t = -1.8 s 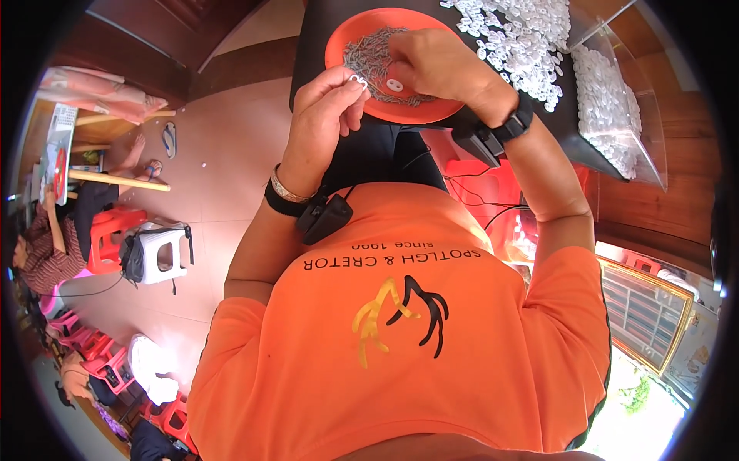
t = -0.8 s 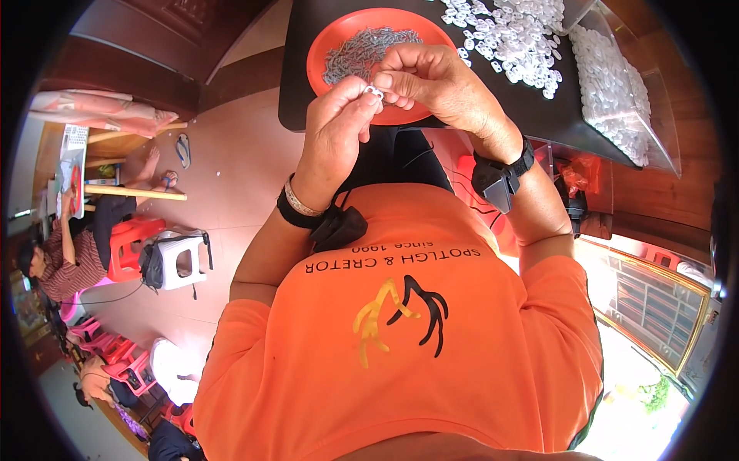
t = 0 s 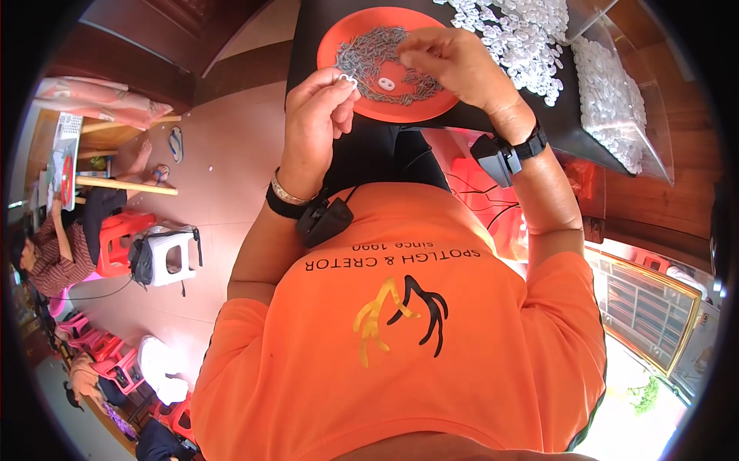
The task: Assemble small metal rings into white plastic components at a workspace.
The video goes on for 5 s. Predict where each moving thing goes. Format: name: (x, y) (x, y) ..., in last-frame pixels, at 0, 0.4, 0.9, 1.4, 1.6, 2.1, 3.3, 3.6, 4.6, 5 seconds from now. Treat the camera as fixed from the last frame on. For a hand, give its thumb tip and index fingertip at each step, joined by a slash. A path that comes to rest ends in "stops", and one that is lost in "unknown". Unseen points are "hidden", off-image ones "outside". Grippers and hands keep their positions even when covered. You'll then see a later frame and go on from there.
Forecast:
white plastic two-hole piece: (349, 81) (349, 85) (364, 84) (379, 87) (380, 87) (368, 85) (384, 96) (384, 97) stops
white oval plastic cap: (386, 83) (385, 78) (378, 79) (410, 79) (413, 80) (402, 90) (406, 82) (404, 83) (397, 90) (392, 92)
small metal pin: hidden hidden hidden (383, 78) (385, 78) (372, 77) (389, 92) hidden hidden hidden
left hand: (345, 80)/(356, 99) (347, 85)/(351, 102) (358, 85)/(373, 99) (372, 84)/(383, 101) (373, 84)/(384, 100) (363, 87)/(377, 98) (380, 99)/(379, 116) (382, 99)/(383, 116) (382, 96)/(387, 116) (372, 87)/(384, 104)
right hand: (407, 58)/(403, 54) (388, 80)/(390, 71) (391, 75)/(380, 68) (415, 80)/(406, 72) (416, 78)/(404, 67) (399, 91)/(389, 81) (411, 86)/(406, 77) (407, 88)/(403, 80) (403, 96)/(398, 91) (388, 114)/(389, 91)

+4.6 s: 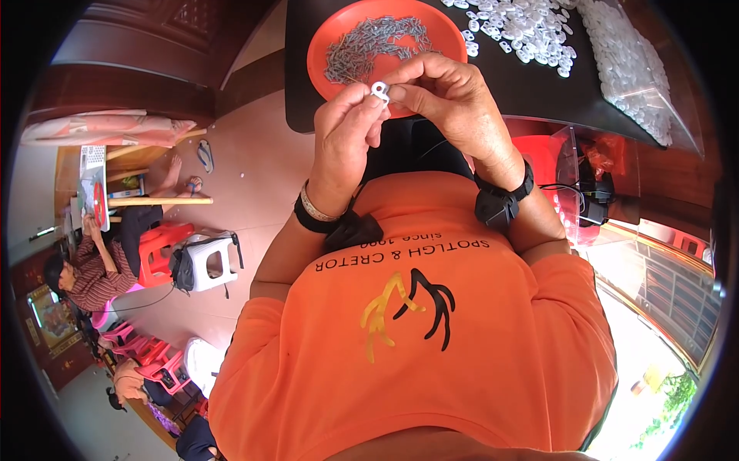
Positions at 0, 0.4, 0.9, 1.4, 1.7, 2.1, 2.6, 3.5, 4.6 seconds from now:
white oval plastic cap: (379, 89) (375, 91) (377, 102) (377, 104) hidden hidden hidden hidden hidden
white plastic two-hole piece: hidden hidden hidden hidden hidden hidden hidden (394, 109) (355, 108)
left hand: (373, 95)/(383, 114) (361, 87)/(379, 102) (357, 97)/(371, 114) (358, 98)/(372, 121) (344, 99)/(365, 116) (350, 96)/(369, 115) (351, 98)/(369, 117) (388, 107)/(395, 122) (350, 112)/(357, 120)
right hand: (394, 91)/(388, 86) (380, 113)/(378, 89) (373, 119)/(371, 94) (376, 117)/(373, 100) outside outside (494, 23)/(495, 18) (403, 126)/(400, 106) (408, 34)/(414, 34)

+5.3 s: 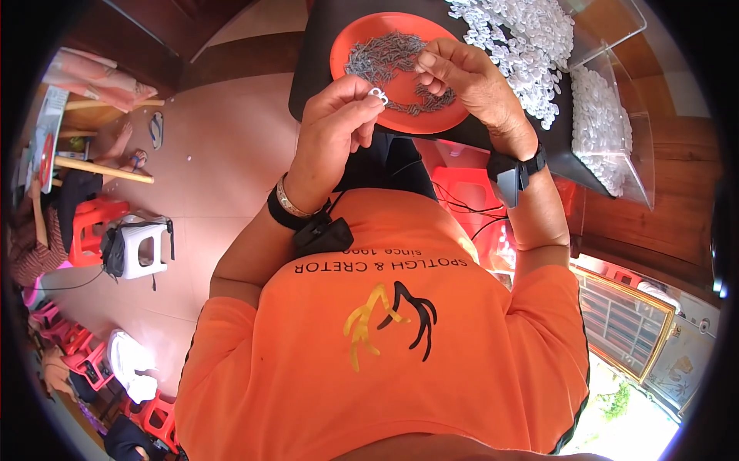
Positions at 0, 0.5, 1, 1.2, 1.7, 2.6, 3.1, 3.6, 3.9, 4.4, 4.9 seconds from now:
white plastic two-hole piece: (378, 96) (401, 94) (401, 100) (400, 100) (397, 110) (401, 113) (399, 112) (410, 88) (398, 91) (400, 95) (400, 101)
small metal pin: hidden (409, 88) (407, 95) (406, 97) (404, 103) (408, 108) (408, 106) (418, 81) (404, 83) (406, 90) (406, 96)
left hand: (373, 97)/(375, 111) (400, 95)/(398, 110) (399, 102)/(399, 117) (399, 102)/(400, 116) (394, 106)/(395, 124) (395, 111)/(396, 127) (395, 109)/(397, 126) (399, 85)/(410, 103) (387, 90)/(399, 105) (396, 95)/(398, 110) (397, 99)/(397, 114)
right hand: (420, 59)/(418, 72) (418, 74)/(415, 90) (410, 95)/(416, 97) (410, 96)/(417, 97) (462, 78)/(459, 71) (511, 67)/(509, 60) (509, 61)/(504, 49) (438, 93)/(428, 76) (422, 106)/(415, 91) (429, 82)/(414, 72) (429, 90)/(415, 79)

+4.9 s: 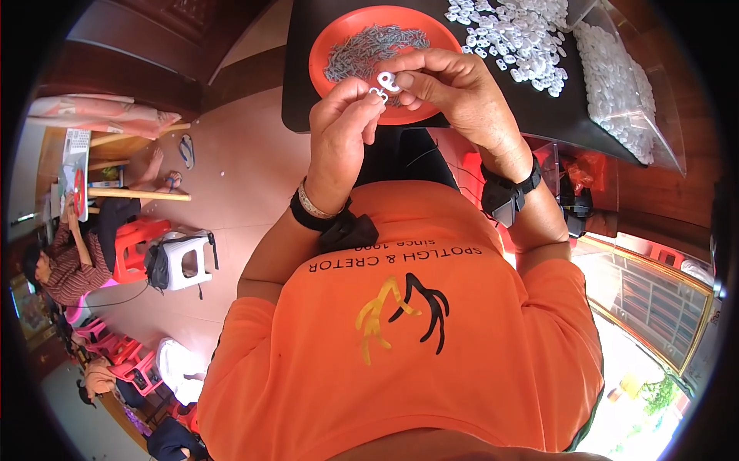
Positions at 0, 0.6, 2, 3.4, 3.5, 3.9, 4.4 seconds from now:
left hand: (373, 94)/(378, 108) (374, 90)/(387, 104) (365, 92)/(389, 99) (387, 64)/(413, 84) (390, 63)/(413, 81) (390, 73)/(407, 80) (363, 66)/(373, 79)
right hand: (401, 78)/(385, 70) (390, 102)/(382, 76) (513, 44)/(517, 29) (435, 77)/(429, 66) (423, 84)/(419, 71) (424, 96)/(415, 74) (479, 40)/(475, 32)

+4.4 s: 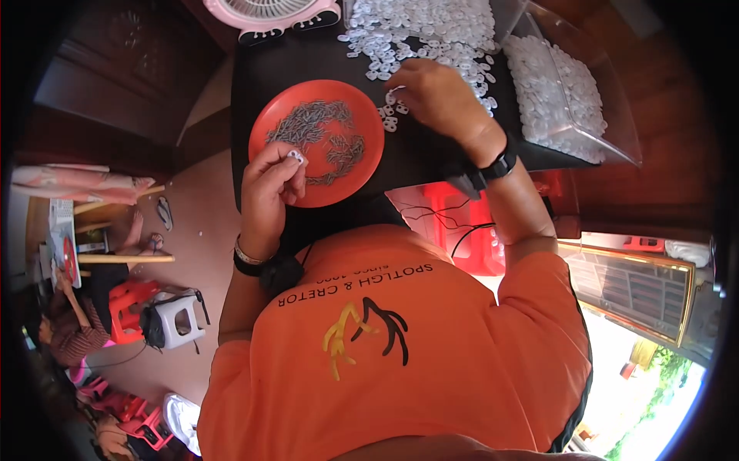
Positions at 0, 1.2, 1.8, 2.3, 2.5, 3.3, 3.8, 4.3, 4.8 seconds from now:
white plastic two-hole piece: (296, 157) (260, 149) (260, 147) (260, 146) (284, 137) (322, 135) (313, 141) (305, 146) (307, 148)
left hand: (290, 156)/(301, 165) (253, 150)/(266, 152) (255, 150)/(268, 152) (255, 148)/(266, 158) (278, 137)/(291, 149) (319, 134)/(326, 149) (322, 148)/(326, 162) (301, 145)/(307, 161) (303, 148)/(308, 164)
right hand: (400, 95)/(394, 88) (397, 97)/(394, 90) (338, 149)/(335, 143) (341, 123)/(338, 116) (333, 113)/(330, 106) (327, 120)/(327, 113) (321, 138)/(326, 137) (407, 67)/(403, 59) (414, 79)/(409, 70)

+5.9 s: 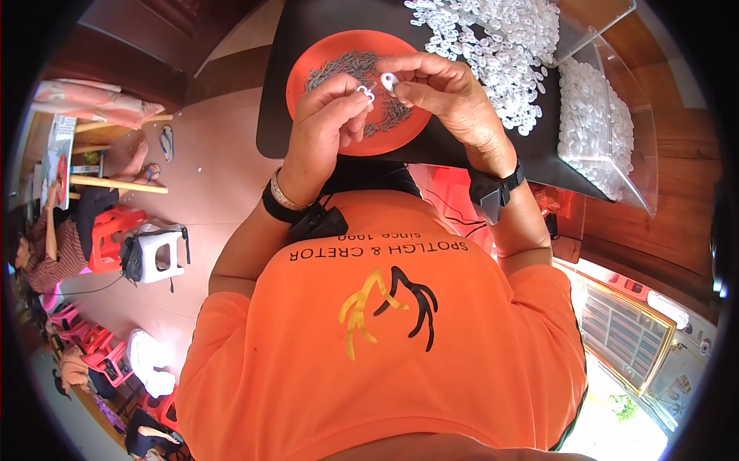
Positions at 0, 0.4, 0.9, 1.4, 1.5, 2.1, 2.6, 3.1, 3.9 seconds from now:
white plastic two-hole piece: (365, 93) (357, 95) (360, 93) (368, 94) (369, 95) (371, 101) (370, 100) (373, 105) (375, 108)
white oval plastic cap: (389, 81) (373, 91) (379, 79) (389, 74) (386, 76) (382, 85) (380, 88) (372, 94) (375, 105)
right hand: (396, 91)/(382, 69) (378, 93)/(372, 96) (384, 81)/(377, 73) (400, 75)/(394, 67) (399, 77)/(393, 70) (393, 88)/(387, 77) (390, 90)/(386, 81) (384, 98)/(379, 92) (366, 117)/(369, 100)

